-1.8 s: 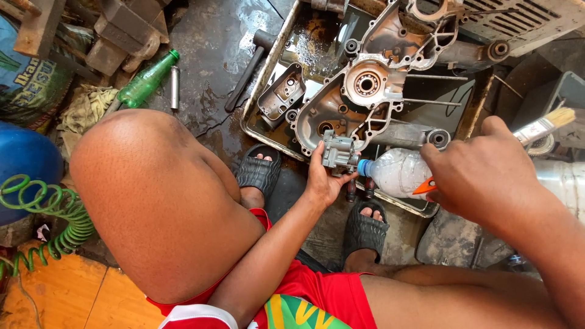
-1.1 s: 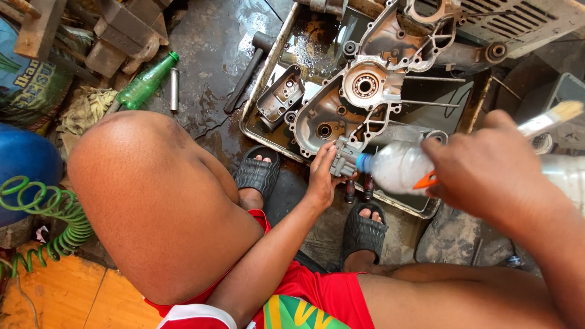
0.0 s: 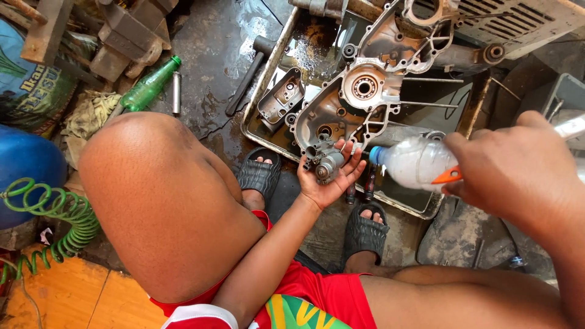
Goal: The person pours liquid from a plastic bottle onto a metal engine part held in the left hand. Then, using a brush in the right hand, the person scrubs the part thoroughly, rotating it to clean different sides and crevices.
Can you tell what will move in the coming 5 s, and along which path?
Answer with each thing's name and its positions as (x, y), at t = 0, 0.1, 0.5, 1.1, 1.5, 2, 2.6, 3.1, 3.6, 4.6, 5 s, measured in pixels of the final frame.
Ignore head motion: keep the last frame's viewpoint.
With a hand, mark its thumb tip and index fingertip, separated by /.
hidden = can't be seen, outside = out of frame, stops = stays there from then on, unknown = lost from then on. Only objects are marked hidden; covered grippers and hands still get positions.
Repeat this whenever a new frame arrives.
small grey metal carburetor: (325, 162) (326, 161) (335, 155) (342, 153) (351, 156) (354, 164) (344, 157) (335, 165) (347, 176) (350, 160) (337, 159)
clear plastic bottle with blue cap: (426, 164) (427, 164) (424, 174) (424, 174) (427, 170) (417, 172) (423, 170) (432, 176) (434, 188) (427, 176) (426, 186)
orange-handled paintbrush: (567, 129) (568, 129) (568, 132) (564, 134) (568, 132) (555, 137) (564, 141) (583, 143) (465, 200) (572, 144) (569, 144)
left hand: (309, 151)/(341, 142) (309, 151)/(342, 141) (318, 146)/(339, 139) (325, 144)/(351, 144) (353, 156)/(348, 147) (359, 177)/(349, 145) (340, 152)/(341, 145) (320, 153)/(351, 151) (336, 161)/(362, 163) (355, 164)/(346, 149) (322, 153)/(352, 145)
right hand: (448, 197)/(470, 159) (449, 200)/(469, 163) (449, 206)/(470, 168) (448, 206)/(467, 169) (455, 199)/(473, 166) (443, 200)/(461, 171) (457, 183)/(465, 167) (473, 186)/(476, 168) (466, 213)/(479, 175) (466, 186)/(475, 172) (453, 216)/(469, 181)

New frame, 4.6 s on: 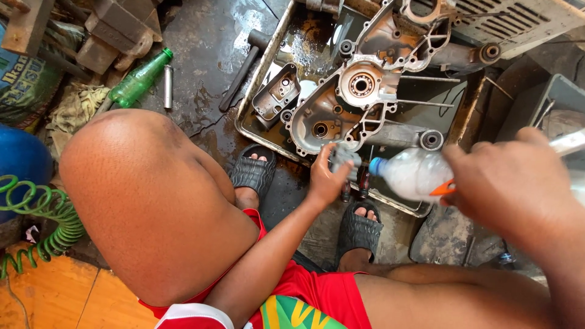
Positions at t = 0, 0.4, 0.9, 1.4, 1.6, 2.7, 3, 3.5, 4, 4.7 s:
small grey metal carburetor: (345, 158) (332, 157) (339, 153) (315, 141) (321, 141) (341, 145) (353, 142) (361, 135) (355, 140) (350, 143)
clear plastic bottle with blue cap: (423, 175) (422, 186) (418, 175) (367, 171) (351, 184) (348, 225) stops
orange-handled paintbrush: (565, 144) (562, 144) (552, 138) (407, 167) (380, 190) (370, 192) (467, 135) (420, 173) (380, 187) (410, 186)
left hand: (350, 162)/(341, 147) (317, 150)/(347, 142) (326, 143)/(343, 144) (295, 124)/(321, 121) (295, 128)/(322, 128) (323, 126)/(346, 128) (327, 125)/(357, 123) (331, 121)/(369, 111) (332, 121)/(350, 120) (330, 129)/(355, 121)
right hand: (460, 185)/(469, 171) (447, 215)/(463, 180) (436, 206)/(461, 168) (377, 196)/(371, 146) (352, 209)/(350, 168) (369, 200)/(370, 196) (436, 133)/(464, 145) (413, 175)/(405, 169) (369, 188)/(375, 180) (400, 175)/(392, 186)

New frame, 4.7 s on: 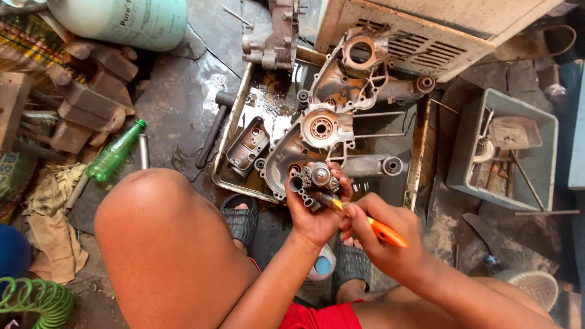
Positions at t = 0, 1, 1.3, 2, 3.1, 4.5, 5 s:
orange-handled paintbrush: (364, 220) (347, 232) (346, 228) (342, 224) (378, 207) (367, 224) (403, 203)
right hand: (352, 212)/(350, 222) (335, 226)/(351, 235) (335, 233)/(347, 236) (332, 233)/(351, 240) (372, 207)/(372, 219) (357, 223)/(367, 233) (395, 200)/(389, 209)

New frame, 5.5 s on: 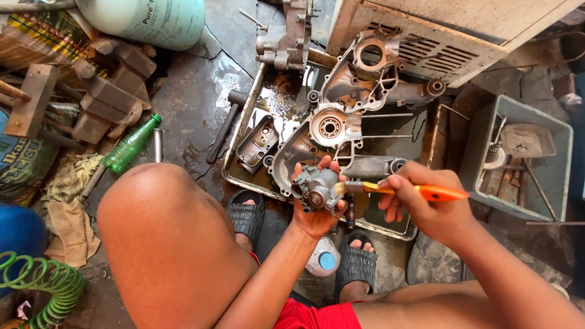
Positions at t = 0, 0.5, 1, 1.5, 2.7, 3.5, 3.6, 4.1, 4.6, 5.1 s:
small grey metal carburetor: (317, 189) (314, 189) (319, 191) (323, 194) (334, 205) (336, 209) (336, 210) (336, 201) (336, 193) (328, 186)
orange-handled paintbrush: (400, 190) (399, 195) (403, 191) (404, 188) (394, 184) (394, 189) (394, 192) (378, 216) (343, 233) (351, 232)
left hand: (297, 166)/(327, 156) (296, 166)/(325, 158) (300, 165)/(333, 165) (311, 167)/(343, 173) (321, 172)/(349, 185) (320, 170)/(353, 190) (321, 170)/(356, 190) (313, 171)/(347, 182) (306, 174)/(341, 183) (297, 172)/(330, 172)
right hand: (391, 179)/(385, 195) (389, 182)/(381, 201) (398, 179)/(386, 198) (393, 176)/(388, 191) (383, 172)/(382, 192) (383, 175)/(379, 200) (383, 178)/(379, 202) (365, 212)/(369, 222) (345, 238)/(353, 246) (338, 227)/(354, 232)

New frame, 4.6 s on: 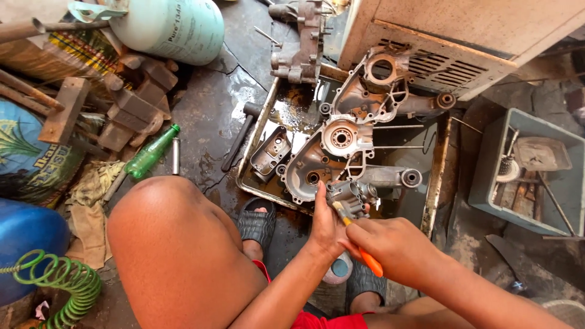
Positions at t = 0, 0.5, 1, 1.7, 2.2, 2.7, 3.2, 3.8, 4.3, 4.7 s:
small grey metal carburetor: (349, 199) (341, 193) (342, 193) (334, 186) (336, 188) (341, 183) (375, 139) (374, 130) (374, 135) (374, 141)
orange-handled paintbrush: (356, 238) (365, 236) (363, 232) (369, 223) (376, 241) (404, 229) (452, 199) (462, 148) (456, 153) (479, 165)
left hand: (320, 180)/(354, 190) (311, 178)/(343, 179) (311, 179)/(347, 182) (304, 174)/(330, 171) (307, 181)/(328, 171) (349, 203)/(339, 168) (383, 164)/(374, 116) (351, 103)/(382, 100) (358, 111)/(400, 123) (367, 112)/(389, 119)
right hand: (359, 243)/(367, 250) (352, 231)/(368, 236) (348, 231)/(366, 236) (359, 224)/(364, 229) (360, 234)/(369, 238) (394, 229)/(392, 232) (451, 201)/(431, 189) (480, 140)/(457, 141) (465, 140)/(444, 145) (511, 164)/(476, 167)

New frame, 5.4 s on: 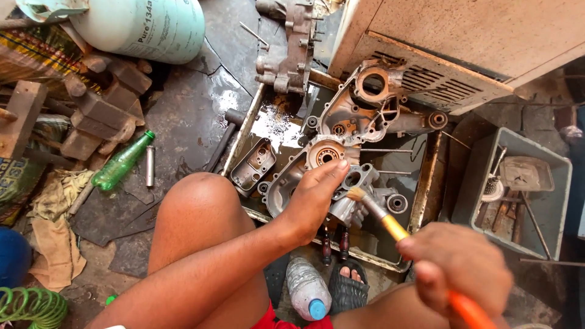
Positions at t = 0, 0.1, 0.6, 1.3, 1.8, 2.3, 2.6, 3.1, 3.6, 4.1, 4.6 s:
small grey metal carburetor: (354, 193) (355, 194) (346, 193) (339, 188) (336, 186) (334, 183) (332, 185) (331, 178) (335, 169) (341, 174) (343, 178)
orange-handled paintbrush: (409, 247) (407, 258) (416, 251) (406, 259) (417, 252) (419, 249) (411, 243) (396, 238) (387, 252) (371, 260) (378, 243)
left hand: (347, 165)/(352, 157) (346, 166)/(359, 163) (341, 164)/(353, 158) (328, 158)/(347, 171) (325, 152)/(344, 163) (324, 156)/(345, 168) (320, 155)/(346, 169) (302, 154)/(338, 160) (302, 144)/(340, 150) (329, 151)/(345, 159) (333, 157)/(342, 160)
right hand: (423, 268)/(405, 261) (418, 275)/(397, 267) (423, 265)/(407, 256) (411, 271)/(390, 261) (422, 251)/(405, 255) (422, 246)/(404, 246) (411, 247)/(401, 241) (400, 233)/(382, 238) (384, 258)/(374, 244) (353, 263)/(352, 241) (357, 248)/(352, 225)

